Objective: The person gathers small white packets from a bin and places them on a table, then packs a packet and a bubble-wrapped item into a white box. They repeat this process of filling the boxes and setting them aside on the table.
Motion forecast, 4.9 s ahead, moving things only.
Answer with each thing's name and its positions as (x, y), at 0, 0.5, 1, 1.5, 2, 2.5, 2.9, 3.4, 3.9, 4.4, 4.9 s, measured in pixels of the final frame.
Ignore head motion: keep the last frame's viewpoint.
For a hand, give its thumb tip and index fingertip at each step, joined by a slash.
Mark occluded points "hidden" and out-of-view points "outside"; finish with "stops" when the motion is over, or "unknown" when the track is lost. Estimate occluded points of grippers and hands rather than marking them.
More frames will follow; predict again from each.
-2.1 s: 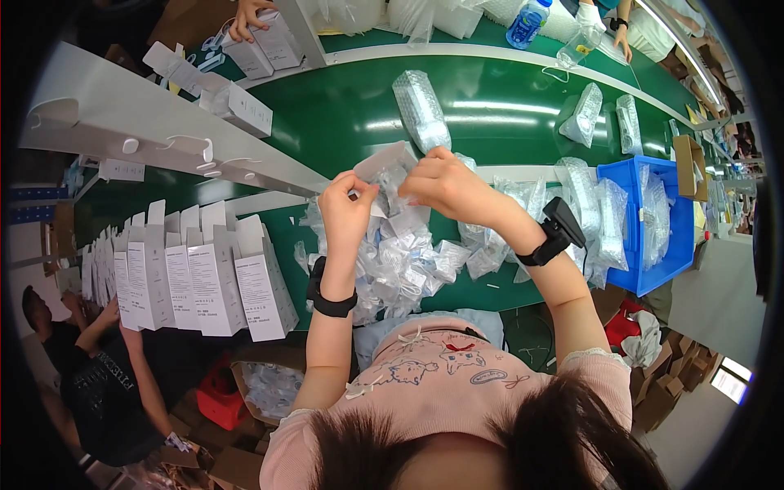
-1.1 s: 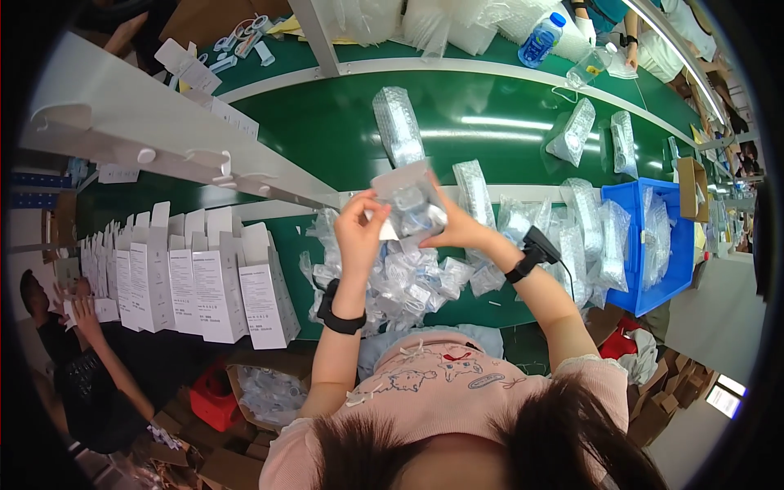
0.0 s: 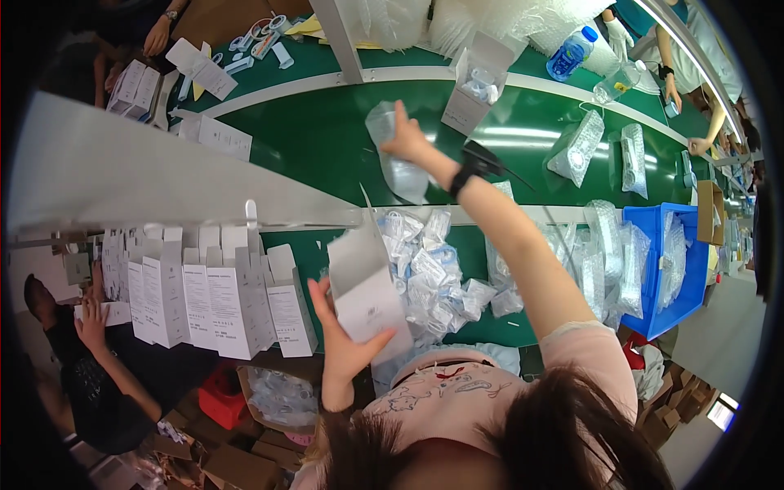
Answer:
white carton box: (368, 288) (472, 263) (502, 238) (499, 230) (514, 243) (498, 253) (507, 252) (499, 259) (444, 99) (407, 86) (407, 86)
white carton box: (239, 304) (239, 304) (239, 304) (239, 304) (239, 304) (239, 304) (239, 304) (239, 304) (230, 297) (416, 279) (542, 360)
bubble-wrapped item: (398, 153) (534, 306) (587, 222) (535, 265) (555, 286) (538, 292) hidden hidden hidden hidden hidden
bubble-wrapped item: (577, 148) (577, 148) (577, 148) (577, 148) (577, 148) (577, 148) (577, 148) (577, 148) (577, 148) (455, 135) (480, 121)
small white packet: hidden hidden hidden (488, 297) (468, 290) (505, 296) (498, 252) hidden hidden hidden hidden
left hand: (390, 328)/(313, 278) (461, 286)/(438, 223) (497, 249)/(467, 214) (481, 251)/(453, 222) (486, 240)/(485, 212) (463, 235)/(456, 233) (471, 229)/(463, 228) (461, 235)/(455, 226) (250, 317)/(210, 296) (413, 350)/(367, 283) (486, 386)/(533, 320)
right hand: (387, 146)/(403, 105) (503, 250)/(491, 199) (563, 176)/(592, 169) (499, 259)/(502, 246) (473, 297)/(464, 284) (509, 297)/(504, 285) (507, 261)/(500, 256) (492, 269)/(501, 233) (423, 136)/(424, 87) (451, 120)/(474, 86) (490, 94)/(502, 82)

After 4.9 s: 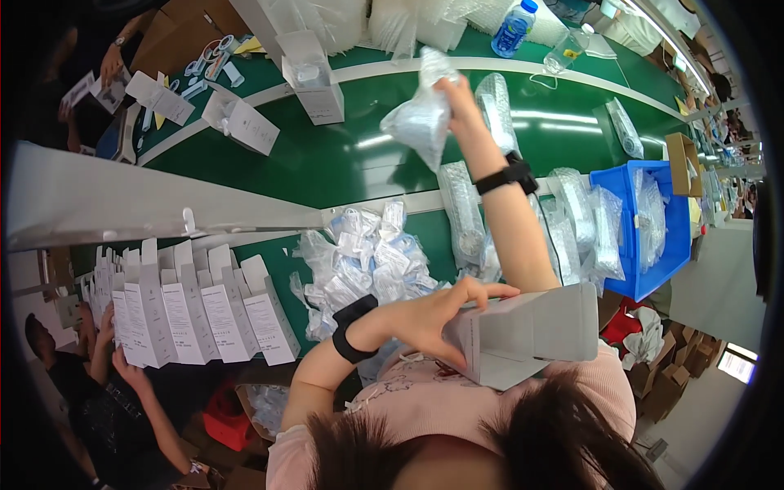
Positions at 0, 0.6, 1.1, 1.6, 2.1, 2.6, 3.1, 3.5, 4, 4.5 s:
white carton box: (508, 337) (464, 197) (466, 182) (473, 208) (475, 203) (470, 198) (471, 56) (370, 79) stops
white carton box: (270, 318) (270, 318) (270, 318) (270, 318) (270, 318) (270, 318) (276, 310) (302, 326) (355, 308) (451, 220)
bubble-wrapped item: (424, 110) (516, 153) (466, 185) (467, 214) hidden hidden hidden hidden hidden hidden
bubble-wrapped item: (496, 110) (496, 110) (496, 110) (496, 110) (496, 110) (496, 110) (496, 110) (402, 127) (473, 137) (543, 204)
small white packet: hidden hidden (507, 255) (507, 238) (461, 209) hidden hidden hidden hidden hidden
left hand: (453, 370)/(492, 297) (451, 241)/(439, 184) (463, 219)/(417, 181) (446, 223)/(437, 208) (441, 209)/(432, 206) (434, 208)/(426, 198) (297, 324)/(270, 303) (309, 322)/(269, 308) (370, 347)/(329, 297) (459, 239)/(409, 203)
right hand: (434, 83)/(447, 70) (543, 147)/(566, 136) (484, 212)/(487, 181) (506, 244)/(510, 223) (474, 235)/(471, 227) (462, 230)/(481, 176) (460, 87)/(481, 63) (381, 139)/(401, 119) (472, 140)/(471, 97) (486, 184)/(515, 143)

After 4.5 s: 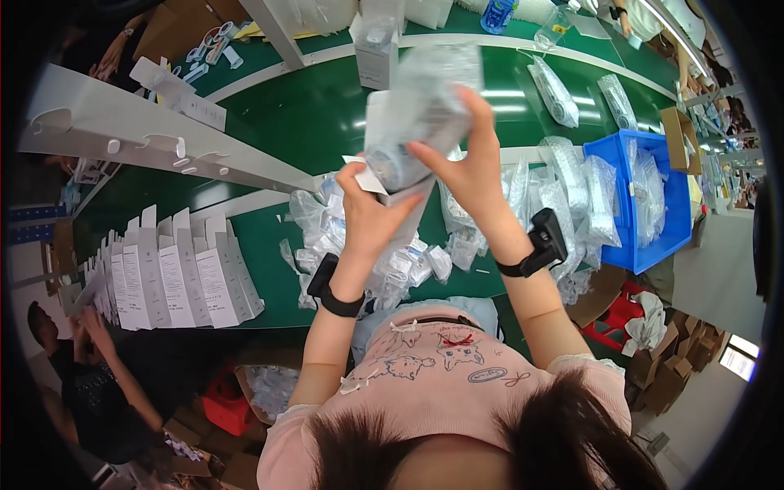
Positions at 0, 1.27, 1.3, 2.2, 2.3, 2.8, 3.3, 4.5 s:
white carton box: (394, 171) (421, 176) (421, 176) (378, 58) (387, 51) (256, 104) stops
white carton box: (220, 282) (220, 282) (220, 282) (227, 281) (256, 274) (396, 138) (426, 172) (426, 169)
bubble-wrapped item: (423, 116) (418, 193) (416, 193) hidden hidden hidden hidden hidden
bubble-wrapped item: (554, 92) (554, 92) (554, 92) (554, 92) (554, 92) (490, 92) (467, 192) (432, 179)
small white packet: (439, 262) (422, 180) (420, 180) hidden hidden hidden hidden hidden
left hand: (418, 196)/(363, 162) (399, 182)/(392, 176) (397, 183)/(391, 176) (244, 299)/(213, 277) (273, 313)/(235, 283) (403, 200)/(348, 145) (423, 199)/(397, 137) (430, 202)/(409, 175)
right hand: (428, 133)/(454, 89) (427, 215)/(423, 202) (426, 215)/(422, 201) (384, 93)/(406, 41) (385, 83)/(408, 37) (481, 96)/(493, 61) (463, 174)/(456, 127) (468, 254)/(460, 248)

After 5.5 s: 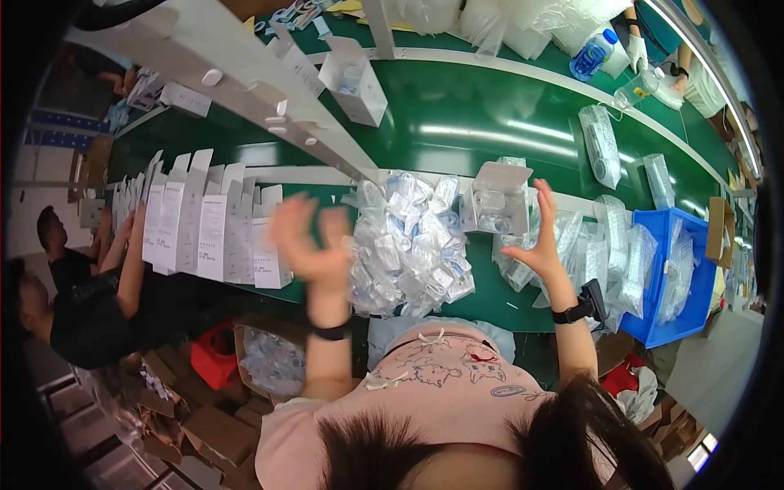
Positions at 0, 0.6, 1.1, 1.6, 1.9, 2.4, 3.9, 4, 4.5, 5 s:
white carton box: (500, 202) (503, 80) (382, 75) stops
white carton box: (270, 245) (349, 275) (524, 175) (501, 173) (486, 157) (474, 180) (497, 186) (486, 163) (502, 69) (502, 69)
white carton box: hidden (276, 244) (276, 244) (276, 244) (276, 244) (276, 244) (276, 244) (270, 242) (335, 255) (499, 171)
bubble-wrapped item: (600, 146) (600, 146) (600, 146) (566, 131) (538, 151) (482, 195) hidden hidden hidden hidden
left hand: (331, 211)/(299, 206) (338, 314)/(318, 251) (519, 213)/(505, 138) (487, 207)/(486, 158) (483, 208)/(460, 172) (478, 221)/(448, 194) (323, 211)/(294, 195) (289, 244)/(258, 224) (346, 304)/(313, 242) (499, 204)/(474, 141)
right hand: (499, 237)/(523, 195) (496, 108)/(522, 74) (541, 150)/(519, 136) (565, 116)/(582, 96) (541, 147)/(581, 144) (486, 223)/(492, 208) (483, 223)/(508, 176) (482, 195)/(504, 150) (501, 133)/(522, 110) (535, 149)/(542, 122)

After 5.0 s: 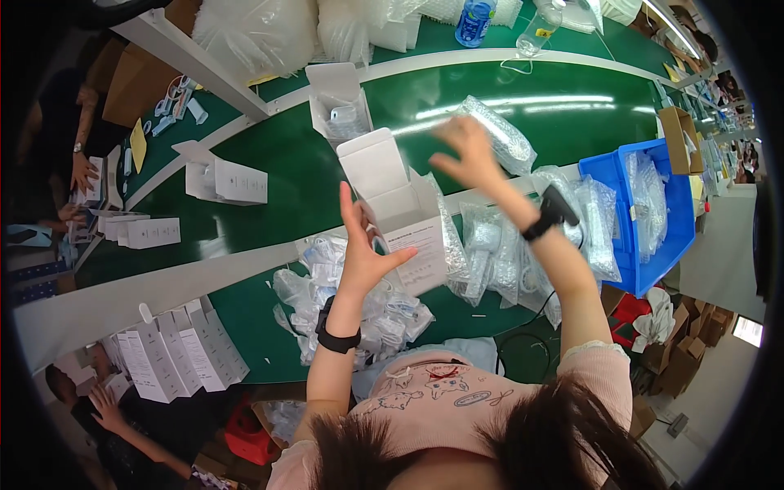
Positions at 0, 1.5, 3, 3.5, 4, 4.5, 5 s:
white carton box: (398, 218) (394, 257) (376, 248) (381, 86) (229, 173) stops
white carton box: hidden (208, 363) (193, 343) (349, 274) (408, 246) (369, 228) (385, 225)
bubble-wrapped item: (500, 135) (396, 264) (386, 246) hidden hidden hidden hidden
bubble-wrapped item: hidden (588, 155) (588, 155) (588, 155) (588, 155) (538, 123) (465, 220)
left hand: (414, 249)/(364, 191) (398, 270)/(371, 249) (210, 365)/(171, 366) (359, 338)/(294, 280) (410, 285)/(363, 217) (407, 268)/(353, 234) (413, 249)/(371, 217)
right hand: (446, 155)/(444, 122) (410, 306)/(408, 293) (393, 272)/(396, 204) (373, 105)/(405, 61) (445, 191)/(438, 166) (529, 118)/(534, 82) (492, 177)/(496, 164)

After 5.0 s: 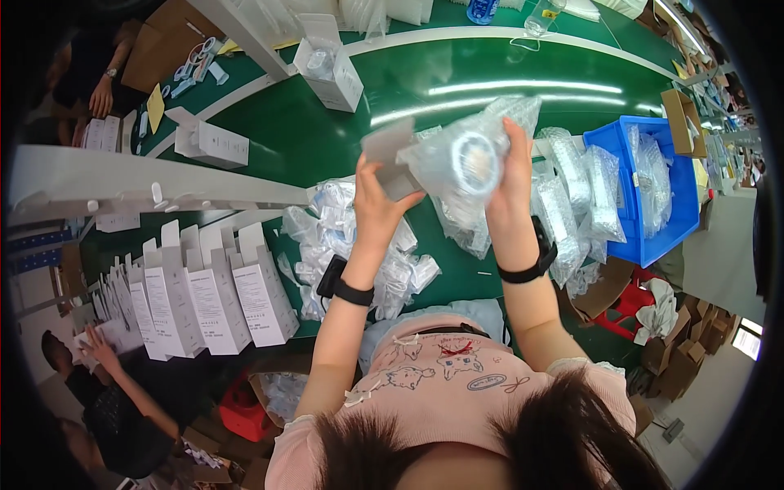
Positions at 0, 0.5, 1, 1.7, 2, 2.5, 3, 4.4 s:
white carton box: (394, 162) (397, 156) (418, 180) (407, 173) (421, 181) (406, 39) (391, 41) (391, 41)
white carton box: (263, 294) (263, 294) (263, 294) (263, 294) (259, 288) (333, 293) (422, 120) (443, 178)
bubble-wrapped item: (472, 153) (451, 172) (424, 199) hidden hidden hidden hidden hidden
bubble-wrapped item: (448, 179) (448, 179) (448, 179) (448, 179) (448, 179) (448, 179) (456, 193) (464, 139)
small white packet: hidden hidden (407, 237) (413, 181) hidden hidden hidden hidden
left hand: (420, 195)/(381, 159) (426, 194)/(382, 173) (422, 202)/(410, 182) (397, 178)/(387, 179) (278, 260)/(248, 247) (345, 308)/(284, 253) (428, 165)/(384, 129) (458, 200)/(426, 160)
right hand: (496, 119)/(500, 114) (410, 174)/(416, 153) (409, 238)/(409, 224) (427, 220)/(415, 207) (433, 212)/(439, 165) (408, 43)/(422, 21) (433, 170)/(450, 136) (475, 145)/(491, 112)

